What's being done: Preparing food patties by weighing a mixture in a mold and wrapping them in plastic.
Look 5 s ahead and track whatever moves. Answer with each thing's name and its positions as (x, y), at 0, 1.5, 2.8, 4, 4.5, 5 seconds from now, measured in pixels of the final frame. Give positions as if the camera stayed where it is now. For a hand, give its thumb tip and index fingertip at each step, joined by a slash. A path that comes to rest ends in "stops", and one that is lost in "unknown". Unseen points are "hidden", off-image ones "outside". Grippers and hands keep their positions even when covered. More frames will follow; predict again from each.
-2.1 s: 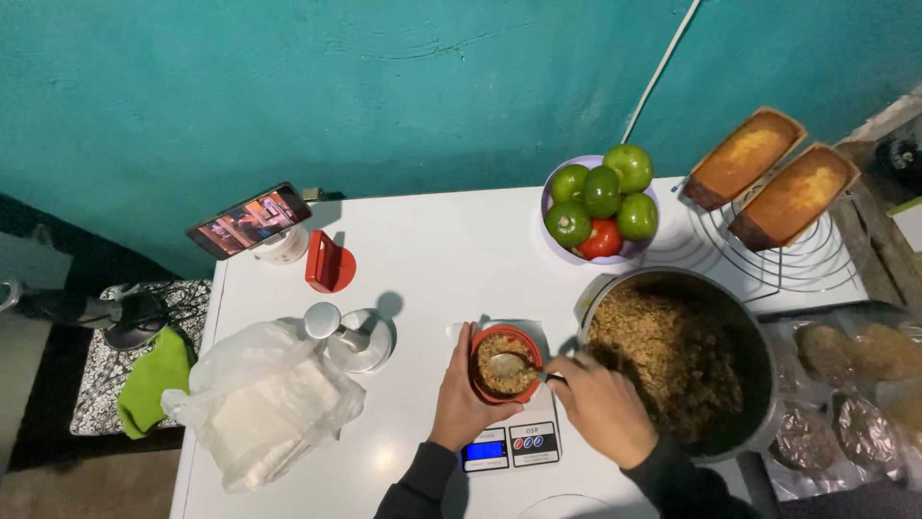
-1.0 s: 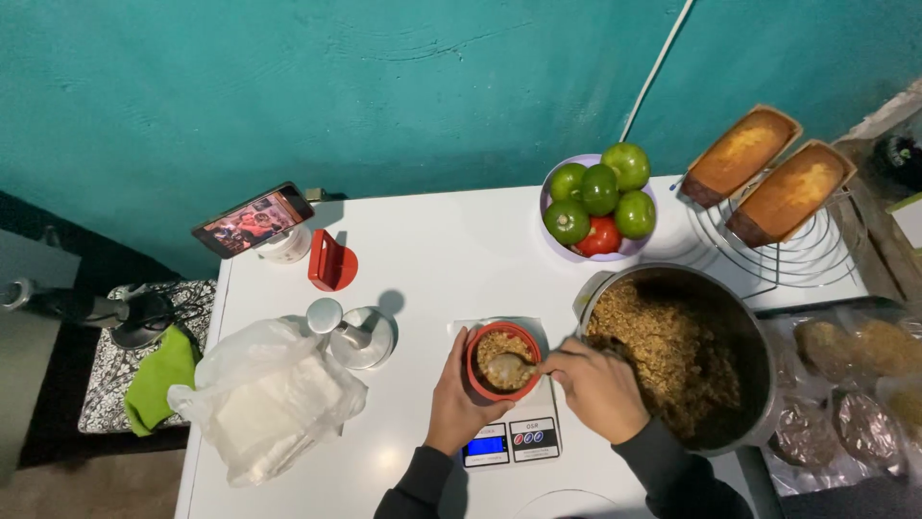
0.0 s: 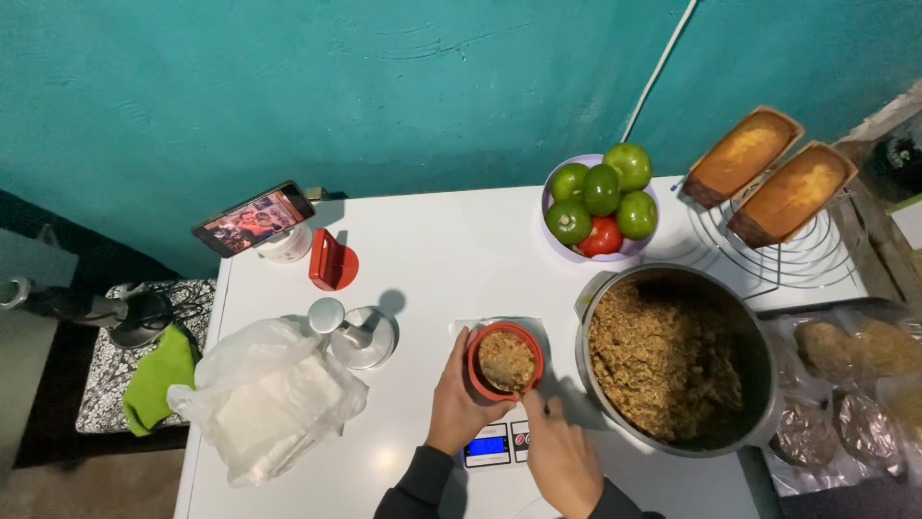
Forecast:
metal spoon with black handle: (523, 391) (521, 331) (530, 379) (536, 374) (537, 375) (527, 342)
right hand: (542, 428)/(536, 390) (514, 322)/(523, 331) (547, 421)/(539, 384) (562, 410)/(552, 374) (560, 378)/(546, 363) (531, 332)/(528, 338)

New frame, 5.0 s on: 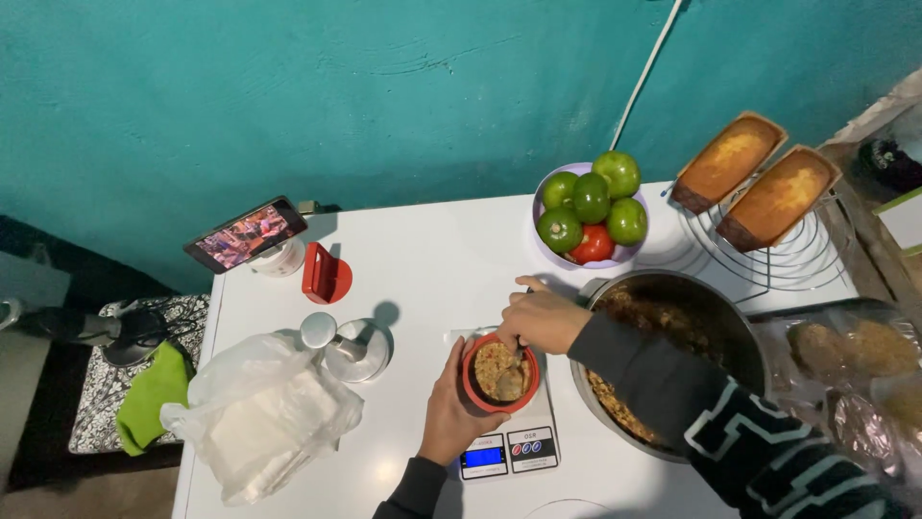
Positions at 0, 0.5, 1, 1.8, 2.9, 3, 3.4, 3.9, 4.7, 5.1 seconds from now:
metal spoon with black handle: (519, 350) (496, 336) (536, 376) (532, 375) (531, 365) (535, 374) (517, 383) (531, 391) (553, 333) (711, 421)
left hand: (510, 418)/(459, 335) (510, 419)/(458, 336) (511, 416)/(460, 333) (509, 421)/(458, 335) (510, 420)/(460, 336) (509, 419)/(460, 335) (509, 416)/(458, 334) (511, 420)/(460, 335) (510, 420)/(458, 335) (415, 401)/(373, 365)
right hand: (523, 340)/(520, 347) (496, 338)/(503, 347) (553, 395)/(545, 376) (561, 376)/(538, 363) (559, 387)/(542, 364) (561, 404)/(547, 374) (528, 421)/(524, 385) (557, 398)/(531, 372) (563, 362)/(548, 343) (686, 397)/(688, 380)

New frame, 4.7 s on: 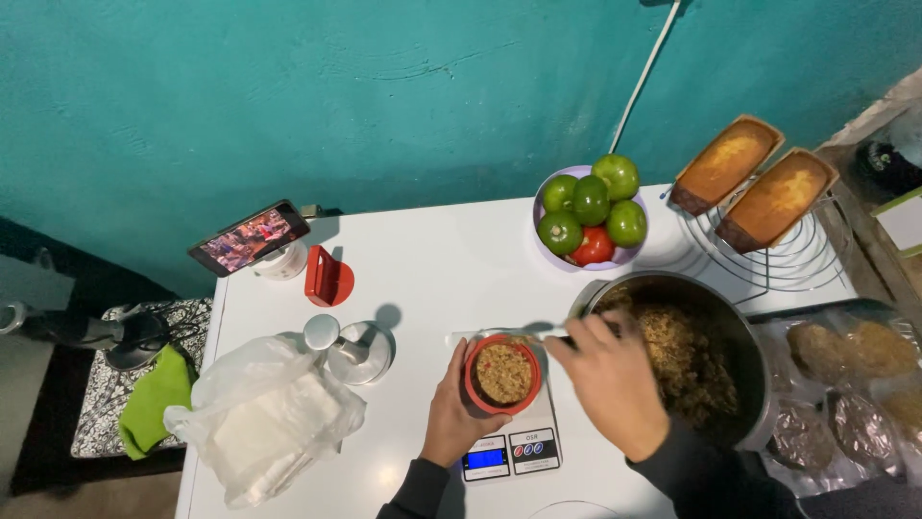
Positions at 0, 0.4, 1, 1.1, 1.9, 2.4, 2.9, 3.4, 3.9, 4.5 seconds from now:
red ring mold: (503, 373) (503, 373) (503, 373) (503, 373) (503, 357) (515, 278) (433, 290) (417, 291) (421, 301) (426, 303)
metal spoon with black handle: (555, 333) (712, 419) (725, 435) stops
left hand: (512, 421)/(460, 336) (418, 402)/(376, 367) (403, 432)/(384, 402) (442, 416)/(424, 382) (473, 405)/(437, 359) (444, 421)/(405, 384) (405, 440)/(370, 413) (390, 437)/(373, 419) (352, 462)/(342, 446) (267, 473)/(267, 440)
right hand: (565, 361)/(550, 343) (687, 395)/(688, 379) (622, 387)/(646, 337) (537, 403)/(554, 339) (492, 398)/(515, 311) (532, 271)/(523, 249) (441, 276)/(439, 271) (414, 323)/(437, 266) (427, 336)/(439, 278) (499, 507)/(482, 466)

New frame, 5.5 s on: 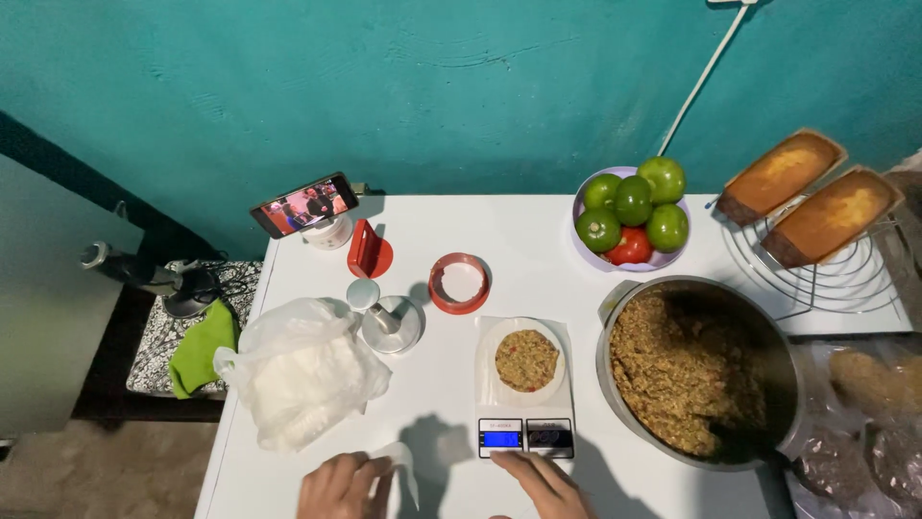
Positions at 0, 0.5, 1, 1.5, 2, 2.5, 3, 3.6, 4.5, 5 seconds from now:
round patty on a plastic sheet: (526, 360) (526, 360) (526, 360) (526, 360) (526, 360) (526, 360) (526, 360) (528, 366) (523, 381) (565, 505)
clear plastic sheet: (401, 476) (530, 485) (532, 378) (518, 362) (523, 356) (526, 357) (526, 358) (527, 364) (522, 382) (566, 499)
left hand: (387, 475)/(384, 462) (510, 472)/(509, 454) (494, 364)/(488, 357) (485, 351)/(473, 347) (509, 368)/(490, 330) (461, 374)/(447, 343) (469, 375)/(463, 354) (487, 340)/(483, 348) (480, 356)/(479, 365) (514, 469)/(499, 483)
right hand: (503, 501)/(499, 456) (556, 465)/(555, 442) (585, 378)/(601, 347) (562, 352)/(557, 316) (519, 390)/(532, 342) (484, 399)/(515, 338) (496, 394)/(533, 336) (572, 394)/(578, 395) (564, 390)/(565, 400) outside

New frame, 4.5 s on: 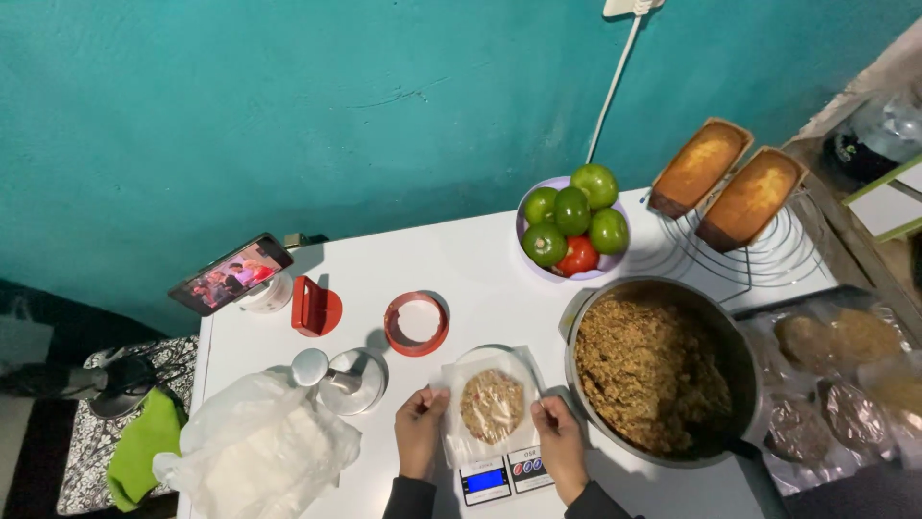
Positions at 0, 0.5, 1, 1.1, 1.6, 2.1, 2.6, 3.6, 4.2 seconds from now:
round patty on a plastic sheet: (491, 407) outside outside outside (832, 498) (841, 502) (841, 502) hidden hidden
clear plastic sheet: (491, 408) (555, 517) outside outside (835, 505) (842, 505) (842, 505) hidden hidden
left hand: (443, 392)/(445, 400) (500, 498)/(487, 516) (726, 507)/outside (760, 496)/(757, 505) (795, 484)/(784, 484) (799, 488)/(764, 472) outside (288, 507)/(288, 498) (517, 515)/(514, 497)
right hand: (534, 406)/(536, 416) outside outside outside (861, 496)/(862, 502) (903, 489)/(913, 487) outside outside outside

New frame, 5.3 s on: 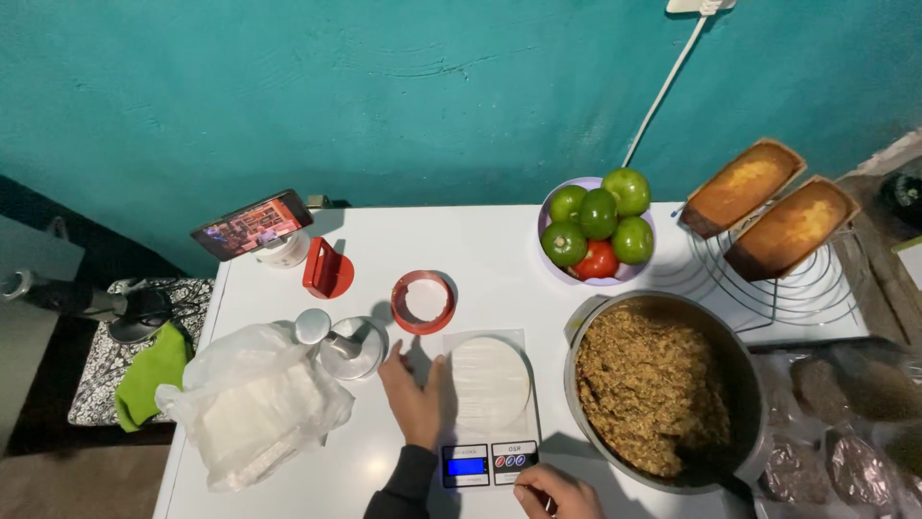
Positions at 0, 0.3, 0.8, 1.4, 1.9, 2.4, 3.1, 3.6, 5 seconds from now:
red ring mold: (424, 301) (423, 301) (471, 324) (496, 373) (483, 379) stops
metal spoon with black handle: (717, 474) (717, 474) (717, 474) (717, 474) (717, 474) (717, 474) (665, 437) (645, 436) (630, 422)
left hand: (442, 361)/(402, 342) (452, 323)/(375, 289) (490, 351)/(396, 292) (523, 484)/(499, 426) (525, 495)/(500, 442) outside (583, 497)/(573, 449) (597, 499)/(584, 444) (516, 430)/(441, 355)
right hand: (519, 488)/(521, 481) (513, 486)/(514, 470) (514, 374)/(509, 353) (513, 420)/(499, 398) (498, 431)/(483, 403) (663, 452)/(686, 431) (669, 450)/(684, 451) (656, 449)/(652, 455) (653, 443)/(647, 439)

